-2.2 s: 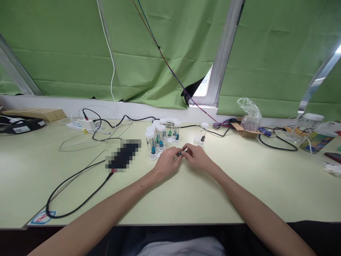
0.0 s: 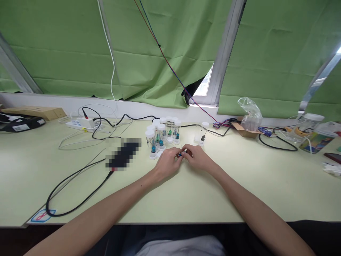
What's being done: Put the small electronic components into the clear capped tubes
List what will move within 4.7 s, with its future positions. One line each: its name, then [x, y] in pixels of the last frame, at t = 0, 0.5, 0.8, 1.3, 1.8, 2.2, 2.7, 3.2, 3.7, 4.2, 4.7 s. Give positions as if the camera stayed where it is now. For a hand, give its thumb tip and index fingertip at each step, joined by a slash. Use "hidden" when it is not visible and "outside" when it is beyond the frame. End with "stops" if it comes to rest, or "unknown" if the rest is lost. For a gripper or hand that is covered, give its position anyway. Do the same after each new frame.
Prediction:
blue electronic component with metal leads: [180, 154] [180, 154] [180, 153] [181, 150] [180, 151] [181, 152] [181, 152] [182, 151] [187, 145] [192, 145] [191, 149]
left hand: [182, 155]/[184, 157] [183, 155]/[184, 158] [183, 154]/[185, 156] [181, 152]/[183, 154] [181, 153]/[183, 157] [181, 154]/[184, 156] [181, 154]/[184, 153] [178, 152]/[184, 146] [178, 147]/[180, 140] [180, 152]/[182, 148] [181, 151]/[181, 151]
right hand: [183, 153]/[182, 154] [183, 153]/[182, 154] [183, 152]/[183, 154] [183, 152]/[185, 151] [183, 151]/[187, 154] [182, 151]/[188, 155] [182, 151]/[184, 154] [181, 155]/[182, 155] [183, 148]/[188, 147] [191, 137]/[196, 144] [190, 141]/[194, 148]

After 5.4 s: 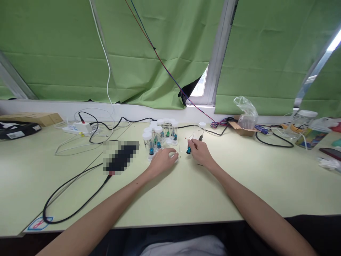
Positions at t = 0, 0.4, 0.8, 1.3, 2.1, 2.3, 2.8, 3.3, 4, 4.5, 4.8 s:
blue electronic component with metal leads: [189, 151] [190, 150] [190, 148] [198, 135] [193, 141] [191, 142] [190, 145] [190, 145] [188, 147] [186, 148] [188, 149]
clear plastic tube with white base: [175, 151] [175, 151] [179, 148] [184, 144] [185, 145] [185, 145] [186, 146] stops
left hand: [177, 153]/[177, 154] [178, 153]/[178, 149] [178, 154]/[179, 148] [177, 157]/[185, 153] [176, 158]/[186, 155] [176, 158]/[186, 155] [176, 158]/[186, 155] [176, 158]/[186, 156] [177, 158]/[187, 156] [179, 158]/[187, 155] [185, 159]/[193, 152]
right hand: [188, 140]/[191, 150] [189, 139]/[192, 150] [191, 136]/[191, 148] [207, 127]/[201, 134] [196, 132]/[196, 139] [195, 133]/[196, 139] [195, 132]/[198, 140] [197, 135]/[199, 141] [198, 139]/[202, 142] [194, 138]/[199, 142] [194, 138]/[199, 142]

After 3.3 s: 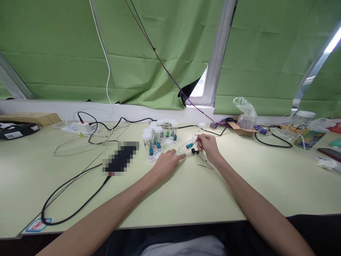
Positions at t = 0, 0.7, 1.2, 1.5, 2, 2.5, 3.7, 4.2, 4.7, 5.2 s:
blue electronic component with metal leads: [190, 146] [188, 147] [185, 148] [188, 150] [180, 152] [177, 155] [175, 157] [176, 155] [179, 157] [183, 154]
clear plastic tube with white base: [185, 146] [185, 147] [186, 146] [187, 148] [182, 150] [181, 151] [180, 153] [180, 151] [181, 152] [184, 151]
left hand: [176, 159]/[186, 156] [177, 158]/[187, 156] [178, 158]/[187, 156] [185, 160]/[192, 153] [180, 157]/[182, 147] [177, 157]/[181, 147] [178, 159]/[183, 149] [184, 157]/[182, 148] [186, 154]/[184, 148] [179, 159]/[170, 158]
right hand: [197, 136]/[199, 142] [198, 140]/[201, 143] [194, 139]/[198, 142] [194, 138]/[198, 142] [191, 137]/[190, 144] [188, 141]/[189, 141] [186, 149]/[186, 148] [186, 143]/[183, 144] [180, 152]/[179, 149] [181, 147]/[183, 145]

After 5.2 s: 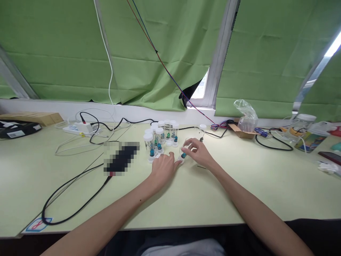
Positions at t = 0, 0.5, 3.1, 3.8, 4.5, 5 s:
blue electronic component with metal leads: [184, 155] [183, 156] [179, 155] [177, 154] hidden hidden
clear plastic tube with white base: [185, 152] [184, 154] [177, 152] [176, 152] hidden hidden
thin metal pin: hidden hidden hidden hidden [185, 138] [180, 145]
left hand: [180, 161]/[171, 159] [173, 161]/[174, 158] [175, 143]/[171, 146] [175, 144]/[170, 146] [179, 148]/[174, 144] [177, 147]/[172, 143]
right hand: [182, 149]/[184, 147] [181, 151]/[183, 148] [187, 155]/[180, 158] [184, 153]/[183, 153] [190, 142]/[188, 145] [187, 148]/[184, 151]

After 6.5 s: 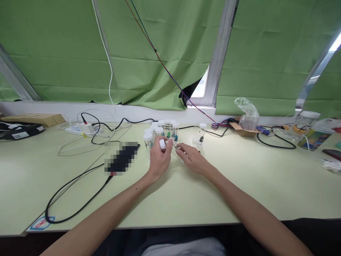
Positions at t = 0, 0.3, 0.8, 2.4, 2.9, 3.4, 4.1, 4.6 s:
blue electronic component with metal leads: hidden [181, 150] [183, 149] [185, 154] [185, 153] [184, 152] [183, 157] [183, 154]
white tube cap: [162, 144] [161, 143] [161, 144] [166, 150] [164, 148] [163, 146] [166, 148] [171, 143]
left hand: [172, 141]/[168, 142] [168, 140]/[167, 143] [167, 140]/[168, 145] [166, 145]/[166, 153] [166, 143]/[167, 152] [169, 141]/[171, 146] [171, 144]/[170, 149] [175, 148]/[171, 136]
right hand: [178, 150]/[175, 150] [177, 152]/[177, 150] [178, 150]/[180, 152] [177, 156]/[189, 160] [178, 155]/[188, 160] [177, 153]/[184, 160] [173, 157]/[182, 163] [176, 155]/[176, 150]

